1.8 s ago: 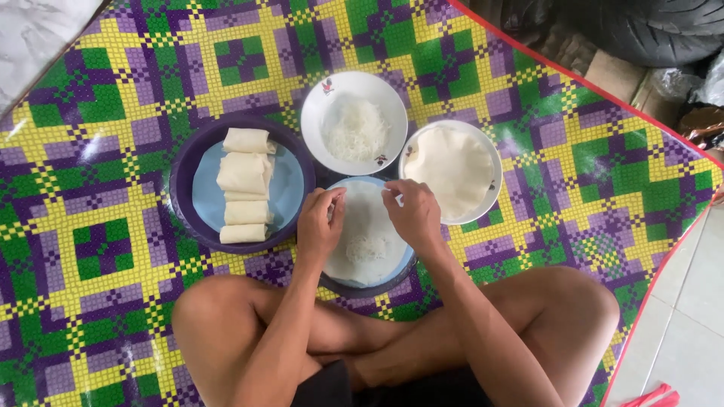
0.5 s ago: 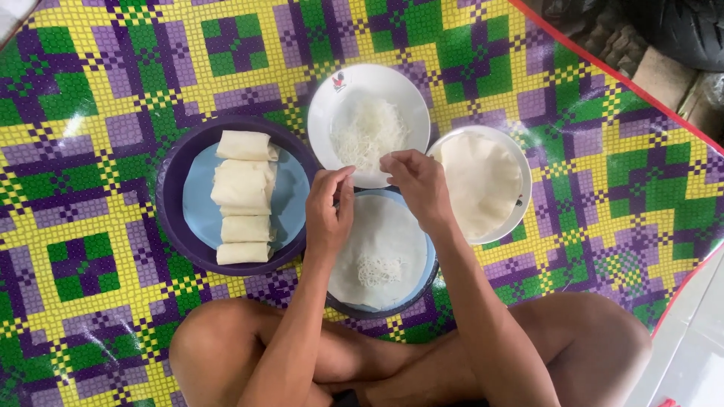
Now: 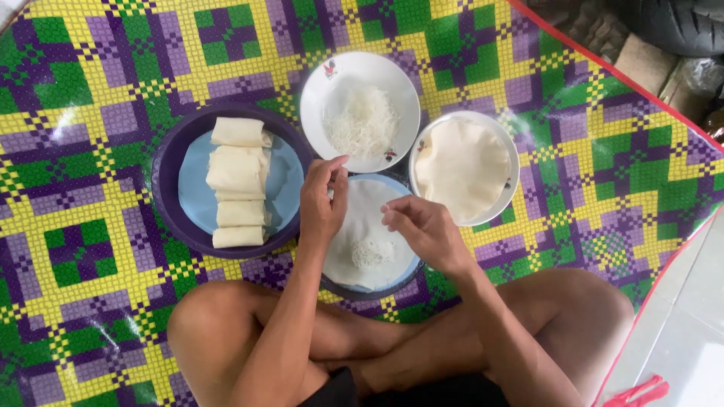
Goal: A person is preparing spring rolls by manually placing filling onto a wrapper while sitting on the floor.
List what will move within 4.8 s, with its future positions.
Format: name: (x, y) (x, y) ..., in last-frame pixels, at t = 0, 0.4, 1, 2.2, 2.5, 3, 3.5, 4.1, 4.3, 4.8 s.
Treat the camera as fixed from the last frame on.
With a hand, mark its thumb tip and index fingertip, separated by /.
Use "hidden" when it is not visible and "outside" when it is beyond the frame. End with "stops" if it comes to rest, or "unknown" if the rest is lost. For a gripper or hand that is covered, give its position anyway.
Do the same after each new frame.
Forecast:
left hand: (342, 171)/(348, 157) (349, 207)/(353, 191) (338, 186)/(346, 171) (335, 187)/(342, 173) (331, 181)/(339, 168) (328, 179)/(335, 166) (359, 165)/(353, 161) (357, 146)/(356, 149) (363, 164)/(365, 169) (367, 245)/(366, 247)
right hand: (390, 213)/(383, 215) (388, 242)/(386, 246) (385, 153)/(381, 157) (391, 157)/(385, 154) (384, 154)/(382, 161) (387, 170)/(380, 178) (387, 221)/(382, 218) (395, 203)/(385, 201) (396, 196)/(381, 189) (393, 238)/(377, 228)

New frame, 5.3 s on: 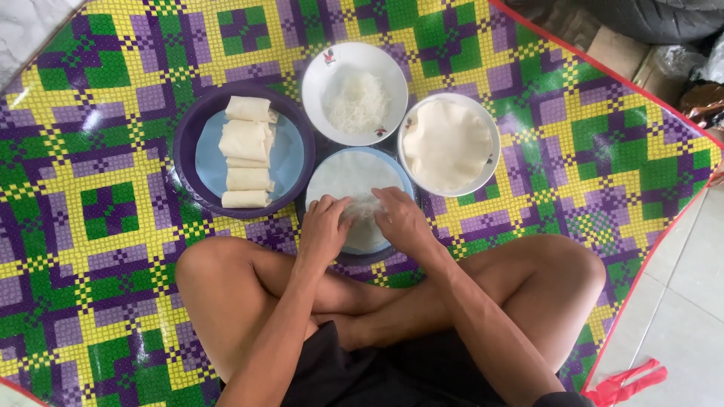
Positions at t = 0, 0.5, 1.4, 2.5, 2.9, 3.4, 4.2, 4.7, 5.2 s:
small clump of white noodle filling: (362, 210) (360, 213) (346, 210) (356, 208) stops
left hand: (355, 217)/(349, 204) (343, 214)/(346, 204) (333, 203)/(336, 191) (357, 224)/(350, 203) (360, 220)/(352, 200) (362, 222)/(345, 195) (351, 215)/(344, 199) (343, 212)/(340, 197) (360, 222)/(347, 198)
right hand: (379, 212)/(373, 196) (375, 212)/(370, 192) (355, 205)/(351, 188) (365, 214)/(364, 202) (371, 221)/(368, 194) (372, 218)/(366, 211) (365, 210)/(361, 205) (368, 212)/(353, 198) (370, 223)/(363, 198)

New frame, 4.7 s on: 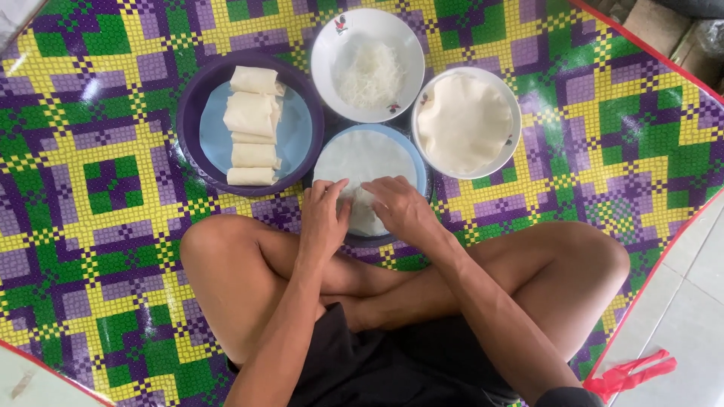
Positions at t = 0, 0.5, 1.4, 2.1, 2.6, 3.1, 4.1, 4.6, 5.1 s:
left hand: (351, 200)/(347, 184) (368, 211)/(355, 185) (362, 205)/(362, 188) (361, 197)/(358, 189) (365, 194)/(355, 202) (353, 199)/(354, 192) (361, 206)/(357, 199) (364, 185)/(359, 192) (345, 108)/(350, 106)
right hand: (377, 201)/(362, 186) (378, 212)/(371, 186) (415, 186)/(405, 179) (382, 196)/(374, 186) (413, 186)/(408, 181) (398, 195)/(382, 190) (390, 201)/(385, 195) (389, 188)/(386, 189) (380, 112)/(378, 108)

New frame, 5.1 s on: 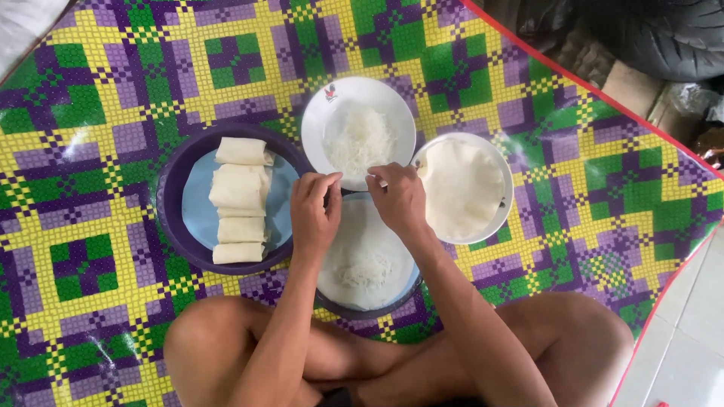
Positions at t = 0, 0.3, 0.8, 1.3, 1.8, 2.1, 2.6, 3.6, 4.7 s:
left hand: (338, 181)/(343, 177) (330, 175)/(334, 161) (336, 182)/(336, 167) (331, 198)/(336, 183) (350, 281)/(351, 259) (348, 271)/(348, 256) (333, 178)/(337, 172) (348, 162)/(341, 161) (334, 257)/(338, 247)
right hand: (374, 177)/(371, 172) (364, 162)/(362, 162) (403, 147)/(394, 147) (380, 245)/(368, 236) (375, 275)/(373, 258) (388, 265)/(387, 268) (360, 175)/(364, 170) (402, 179)/(395, 181) (401, 220)/(395, 222)

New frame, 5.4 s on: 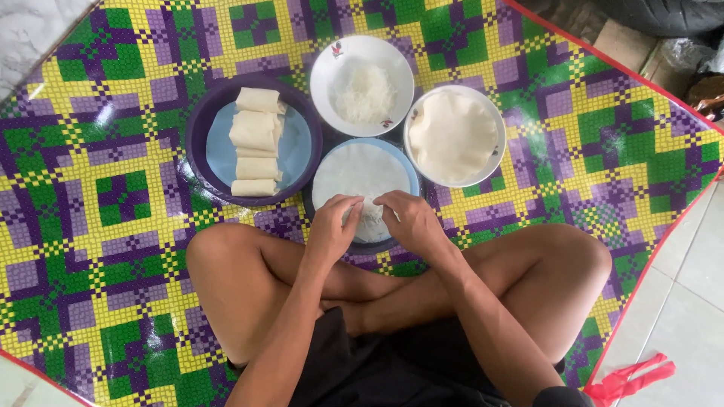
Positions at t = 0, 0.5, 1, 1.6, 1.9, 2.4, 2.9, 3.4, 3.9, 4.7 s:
left hand: (361, 204)/(363, 199) (357, 216)/(350, 197) (358, 213)/(350, 192) (362, 215)/(359, 206) (357, 210)/(351, 196) (359, 219)/(353, 198) (365, 211)/(358, 199) (359, 214)/(355, 198) (360, 218)/(357, 198) (354, 209)/(350, 199)
right hand: (388, 204)/(376, 202) (377, 218)/(380, 194) (378, 218)/(375, 192) (380, 212)/(374, 205) (392, 205)/(387, 190) (381, 217)/(377, 197) (394, 200)/(379, 192) (381, 215)/(376, 190) (383, 220)/(373, 197) (391, 198)/(386, 193)

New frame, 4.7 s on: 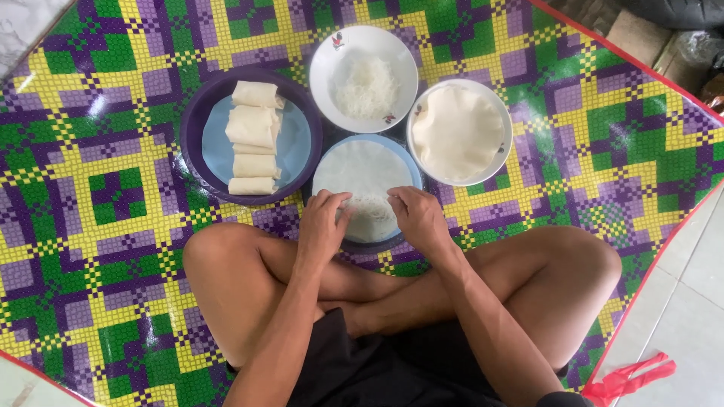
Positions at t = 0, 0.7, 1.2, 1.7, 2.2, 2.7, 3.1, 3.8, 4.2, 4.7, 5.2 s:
small clump of white noodle filling: (369, 208) (365, 207) (371, 229) stops
left hand: (355, 208)/(351, 198) (355, 208)/(350, 197) (327, 192)/(317, 190) (330, 204)/(327, 205) (360, 229)/(356, 239) (366, 206)/(362, 228) (345, 174)/(345, 190) (345, 144)/(348, 133) (344, 129)/(345, 120) (360, 125)/(357, 130) (346, 112)/(350, 112)
right hand: (393, 198)/(387, 192) (391, 197)/(389, 191) (409, 189)/(411, 187) (415, 196)/(415, 193) (397, 213)/(398, 214) (391, 212)/(398, 215) (383, 184)/(391, 191) (362, 122)/(362, 115) (384, 108)/(380, 107) (413, 126)/(402, 124) (396, 129)/(386, 120)

